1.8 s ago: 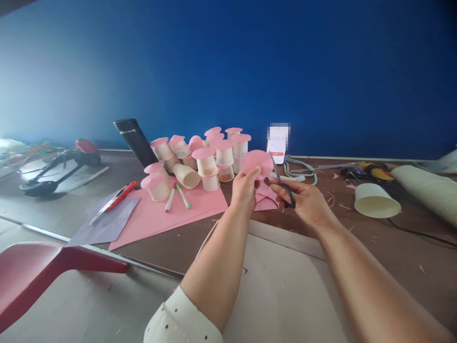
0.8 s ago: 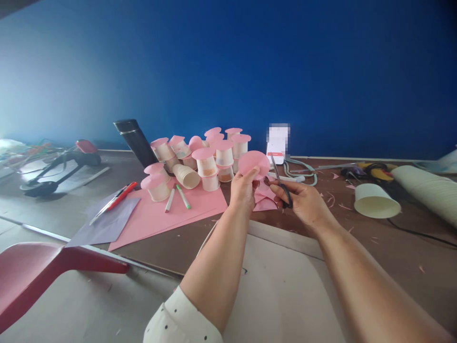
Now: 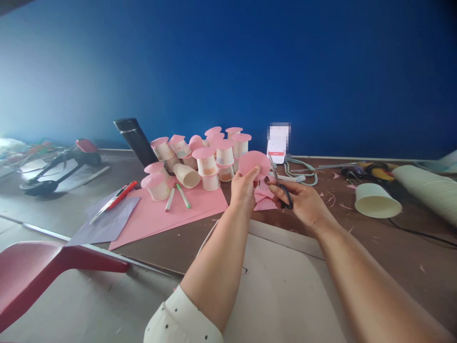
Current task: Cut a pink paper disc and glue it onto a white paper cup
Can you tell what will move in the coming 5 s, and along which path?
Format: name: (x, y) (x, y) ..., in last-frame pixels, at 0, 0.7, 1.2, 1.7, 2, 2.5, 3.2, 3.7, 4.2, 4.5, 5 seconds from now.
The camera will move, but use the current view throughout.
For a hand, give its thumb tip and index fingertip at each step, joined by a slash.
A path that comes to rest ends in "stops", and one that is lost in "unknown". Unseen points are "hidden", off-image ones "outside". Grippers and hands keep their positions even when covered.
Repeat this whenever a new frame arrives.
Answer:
right hand: (269, 187)/(266, 183) (269, 187)/(266, 184) (268, 187)/(266, 184) (268, 187)/(266, 185) (267, 187)/(265, 185) (266, 187)/(265, 184) (267, 186)/(266, 185) (267, 187)/(266, 186) (267, 186)/(266, 188) (268, 185)/(266, 192) (268, 185)/(265, 187)

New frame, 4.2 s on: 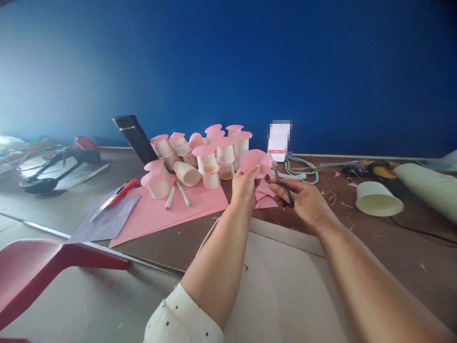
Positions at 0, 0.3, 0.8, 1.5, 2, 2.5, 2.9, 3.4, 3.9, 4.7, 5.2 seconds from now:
pink paper disc: (256, 163) (256, 163) (256, 163) (256, 163) (257, 164) (257, 164) (257, 164) (257, 163) (256, 164) (256, 164) (272, 166)
black-handled scissors: (278, 180) (278, 180) (279, 180) (278, 180) (279, 180) (279, 180) (280, 180) (279, 179) (280, 180) (280, 180) (306, 165)
left hand: (265, 159)/(254, 164) (265, 160)/(255, 162) (265, 160)/(255, 163) (266, 160)/(255, 162) (265, 163)/(257, 165) (264, 164)/(256, 166) (264, 163)/(256, 165) (265, 161)/(256, 165) (266, 159)/(255, 164) (265, 161)/(254, 162) (275, 168)/(269, 171)
right hand: (268, 183)/(267, 186) (269, 183)/(267, 190) (269, 183)/(266, 185) (268, 184)/(267, 186) (269, 183)/(266, 183) (268, 183)/(267, 183) (269, 181)/(267, 183) (269, 182)/(267, 185) (270, 181)/(268, 186) (270, 182)/(268, 183) (288, 172)/(294, 162)

